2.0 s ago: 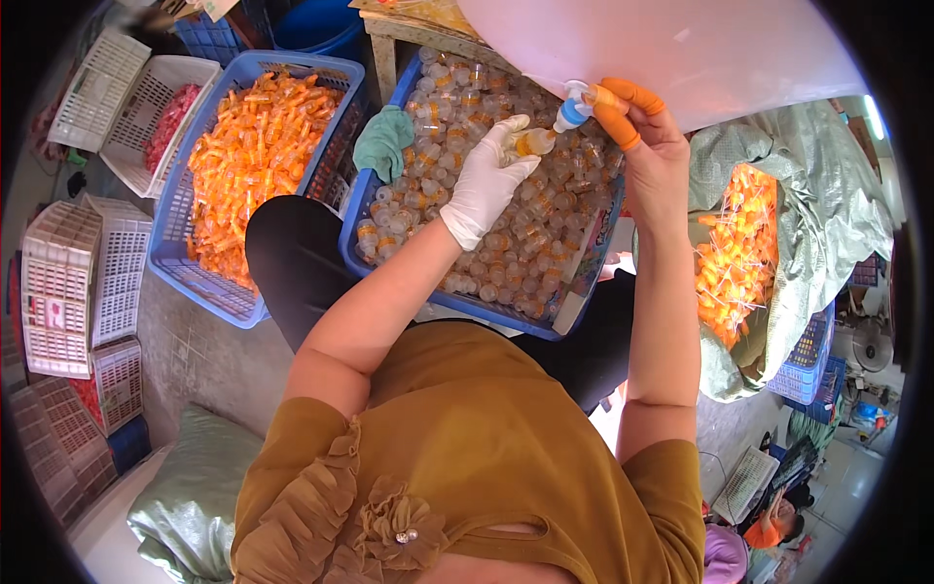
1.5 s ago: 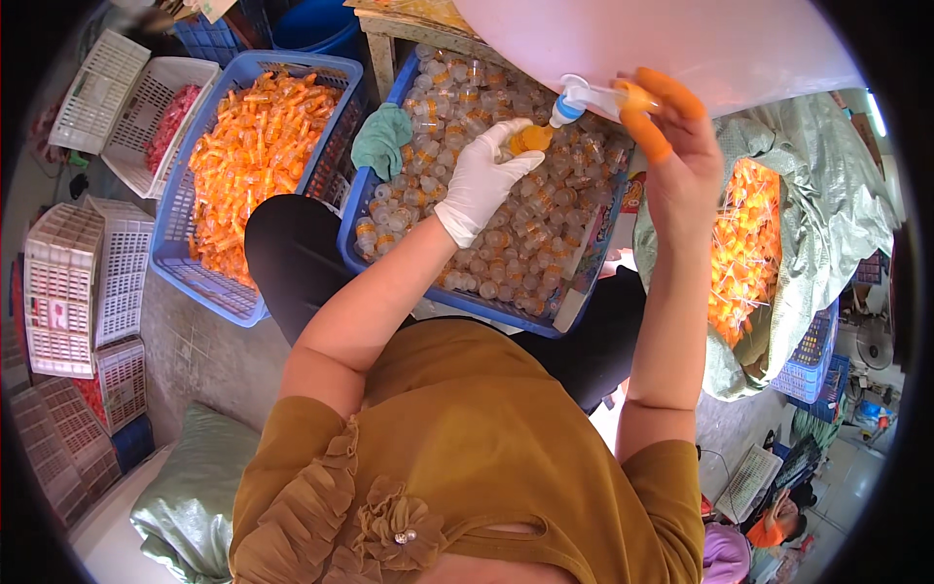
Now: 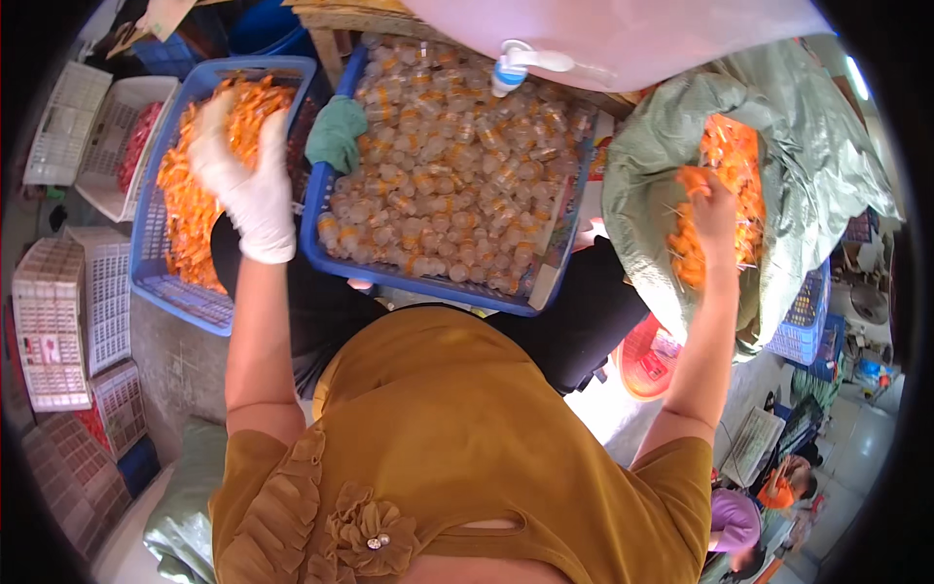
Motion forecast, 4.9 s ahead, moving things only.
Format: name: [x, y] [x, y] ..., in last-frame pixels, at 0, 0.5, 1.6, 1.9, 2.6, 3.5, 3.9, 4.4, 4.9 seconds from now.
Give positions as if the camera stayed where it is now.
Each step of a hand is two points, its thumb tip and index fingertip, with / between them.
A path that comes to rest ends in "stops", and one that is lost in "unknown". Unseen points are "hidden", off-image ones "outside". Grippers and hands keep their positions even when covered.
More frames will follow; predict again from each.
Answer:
small clear bottle with orange label: hidden hidden [480, 117] [483, 118] [467, 171] [515, 222] [532, 235] hidden hidden
orange spray cap with tube: hidden hidden [537, 43] [535, 48] [579, 150] [560, 221] [569, 234] hidden hidden
white tap lever: [546, 60] [546, 60] [520, 52] [522, 52] [544, 57] stops
left hand: [285, 117]/[247, 96] [458, 197]/[452, 186] [492, 137]/[480, 97] [494, 137]/[483, 99] [474, 174]/[488, 175] [519, 234]/[531, 198] [515, 231]/[543, 205] [285, 131]/[234, 116] [466, 215]/[460, 192]
right hand: [694, 188]/[686, 171] [699, 190]/[699, 177] [530, 55]/[528, 29] [527, 59]/[526, 34] [576, 169]/[569, 139] [555, 233]/[552, 235] [566, 255]/[544, 238] [659, 207]/[654, 194] [705, 226]/[705, 201]

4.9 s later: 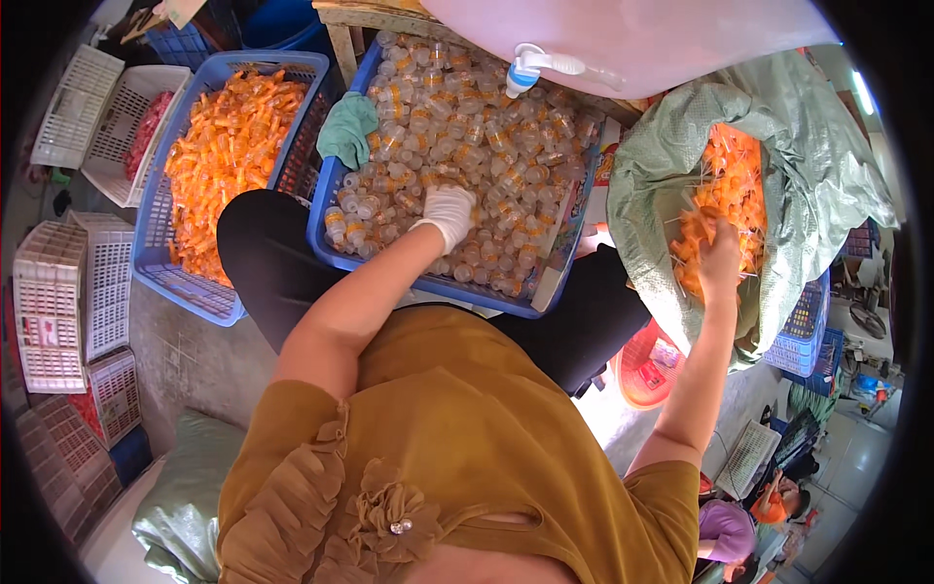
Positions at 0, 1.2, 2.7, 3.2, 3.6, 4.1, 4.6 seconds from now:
small clear bottle with orange label: hidden [495, 121] [521, 229] hidden hidden hidden hidden
orange spray cap with tube: hidden [560, 54] [557, 225] hidden hidden hidden hidden
orange spray cap with tube: hidden hidden hidden hidden hidden [616, 61] [560, 55]
white tap lever: [559, 63] [542, 61] [565, 65] [565, 65] [565, 65] [565, 65] [540, 58]
left hand: [473, 217]/[468, 194] [506, 137]/[498, 107] [508, 240]/[524, 200] [439, 198]/[447, 188] [471, 205]/[458, 191] [493, 140]/[490, 113] [502, 142]/[499, 113]
right hand: [708, 239]/[709, 214] [558, 67]/[561, 39] [562, 206]/[538, 225] [694, 237]/[693, 215] [709, 215]/[719, 199] [602, 80]/[618, 40] [553, 66]/[560, 41]

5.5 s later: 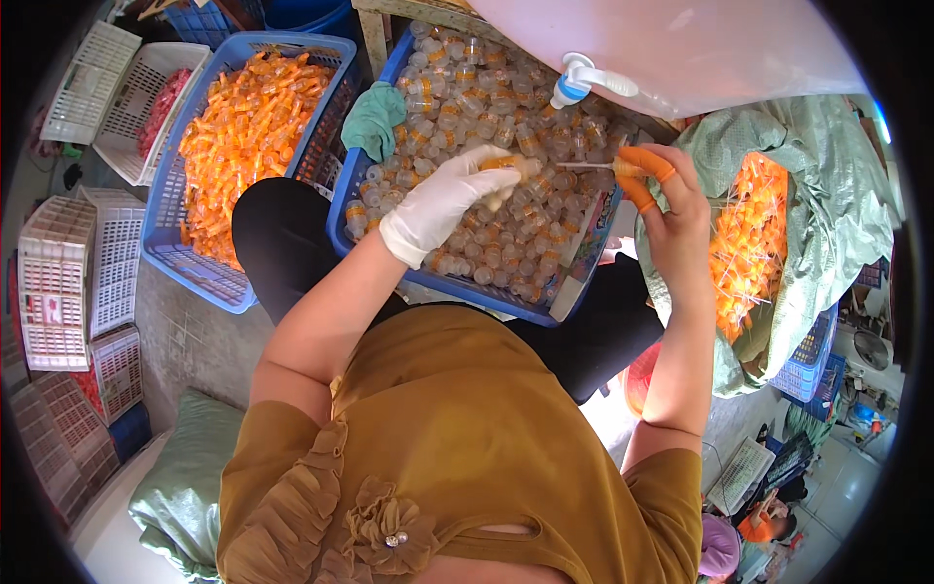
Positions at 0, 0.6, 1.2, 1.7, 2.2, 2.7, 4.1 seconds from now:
small clear bottle with orange label: [508, 168] [572, 243] hidden hidden hidden hidden hidden
orange spray cap with tube: [630, 166] [608, 238] hidden hidden hidden hidden hidden
small clear bottle with orange label: hidden hidden hidden hidden [524, 132] [527, 129] [554, 225]
orange spray cap with tube: hidden hidden hidden hidden [667, 106] [609, 69] [602, 229]
white tap lever: [610, 80] [610, 80] [610, 80] [610, 80] [610, 80] [587, 74] [604, 77]
left hand: [517, 166]/[528, 169] [568, 245]/[586, 216] [371, 114]/[353, 88] [474, 206]/[473, 183] [535, 154]/[535, 124] [539, 149]/[536, 117] [576, 242]/[576, 233]
right hand: [628, 187]/[630, 155] [609, 229]/[593, 236] [722, 231]/[724, 215] [732, 252]/[736, 238] [648, 127]/[664, 82] [601, 77]/[604, 52] [600, 241]/[598, 222]

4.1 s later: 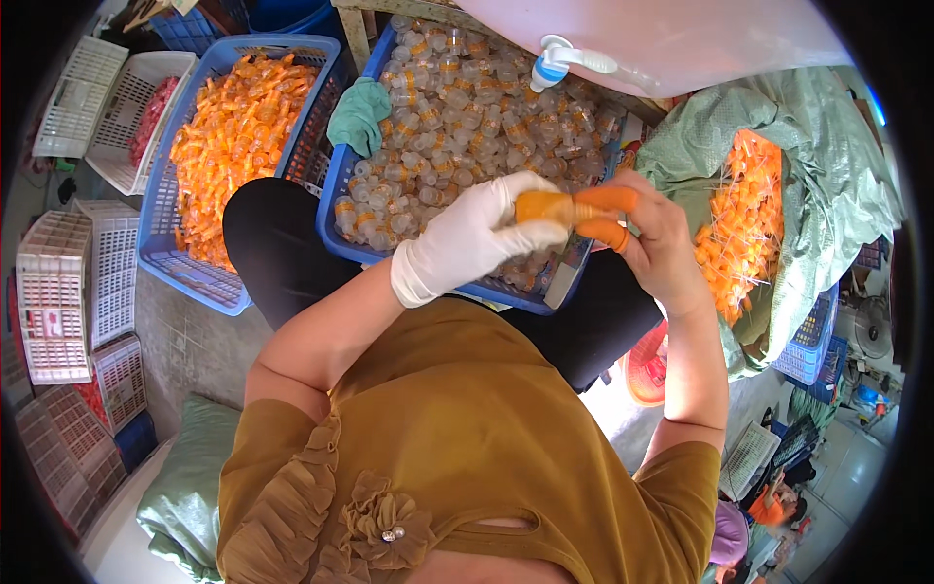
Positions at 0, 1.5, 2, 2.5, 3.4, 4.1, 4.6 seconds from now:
small clear bottle with orange label: hidden hidden [481, 127] [513, 114] [517, 112] [533, 227] [531, 207]
orange spray cap with tube: hidden hidden [754, 191] [578, 33] [610, 53] [579, 221] [576, 211]
left hand: [564, 226]/[565, 218] [440, 149]/[445, 129] [494, 138]/[489, 110] [522, 136]/[514, 96] [527, 132]/[516, 97] [539, 211]/[555, 242] [549, 240]/[548, 207]
right hand: [590, 226]/[587, 206] [720, 206]/[724, 196] [750, 209]/[755, 187] [575, 57]/[575, 20] [594, 79]/[611, 34] [590, 226]/[577, 210] [578, 230]/[586, 208]

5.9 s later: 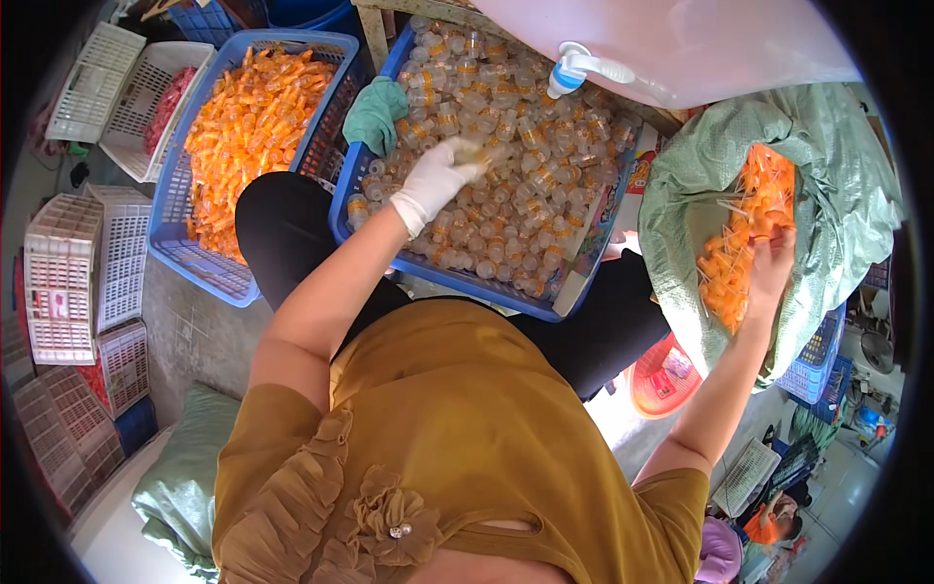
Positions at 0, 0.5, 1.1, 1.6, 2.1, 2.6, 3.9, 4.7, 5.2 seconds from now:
small clear bottle with orange label: [479, 155] [527, 119] [530, 119] [510, 140] [532, 219] [547, 232] hidden hidden hidden
orange spray cap with tube: [769, 222] [626, 36] [595, 56] [599, 134] [578, 220] [584, 228] hidden hidden hidden
small clear bottle with orange label: hidden hidden hidden hidden hidden hidden [508, 131] [529, 116] [531, 116]
orange spray cap with tube: hidden hidden hidden hidden hidden hidden [762, 210] [612, 50] [624, 57]
white tap lever: [609, 69] [609, 69] [577, 58] [607, 67] [607, 67] [607, 67] [607, 67] [589, 65] [587, 62]
left hand: [483, 171]/[484, 154] [526, 135]/[526, 105] [535, 136]/[531, 103] [527, 151]/[524, 135] [539, 194]/[553, 242] [528, 230]/[554, 201] [511, 149]/[505, 115] [537, 137]/[531, 102] [540, 134]/[531, 103]
right hand: [759, 229]/[763, 213] [609, 64]/[623, 23] [592, 72]/[596, 40] [606, 154]/[599, 117] [588, 230]/[576, 205] [609, 198]/[571, 238] [739, 224]/[746, 204] [609, 63]/[609, 32] [612, 78]/[622, 41]

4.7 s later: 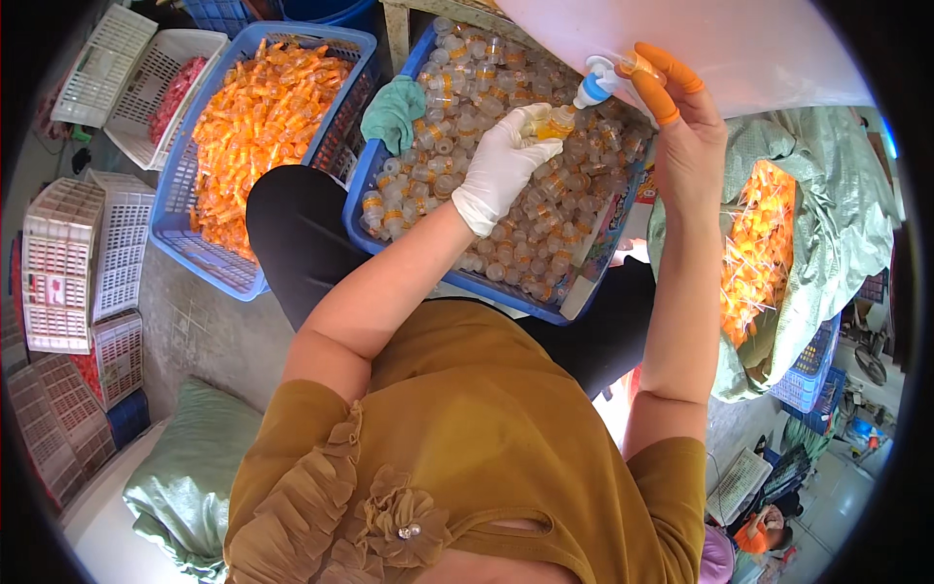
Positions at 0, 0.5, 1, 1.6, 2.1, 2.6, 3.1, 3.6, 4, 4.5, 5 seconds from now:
small clear bottle with orange label: [552, 124] [553, 124] [539, 194] [579, 243] [581, 252] hidden hidden hidden hidden hidden hidden
orange spray cap with tube: [642, 69] [655, 77] [638, 186] [616, 246] [616, 252] hidden hidden hidden hidden hidden hidden
small clear bottle with orange label: hidden hidden hidden hidden hidden hidden [489, 181] [549, 127] [551, 127] [552, 125] [529, 168]
orange spray cap with tube: hidden hidden hidden hidden hidden hidden [746, 247] [666, 82] [625, 60] [633, 69] [647, 166]
left hand: [559, 145]/[554, 110] [562, 142]/[554, 111] [542, 187]/[554, 199] [574, 250]/[598, 213] [565, 254]/[596, 220] [390, 125]/[373, 96] [491, 199]/[491, 178] [555, 150]/[554, 114] [561, 151]/[554, 111] [561, 148]/[555, 112] [538, 178]/[545, 174]
right hand: [640, 81]/[640, 51] [643, 96]/[653, 62] [635, 205]/[631, 175] [609, 255]/[604, 248] [601, 266]/[593, 249] [722, 255]/[718, 230] [740, 250]/[740, 236] [655, 104]/[659, 65] [631, 75]/[624, 51] [628, 84]/[630, 54] [638, 186]/[639, 156]

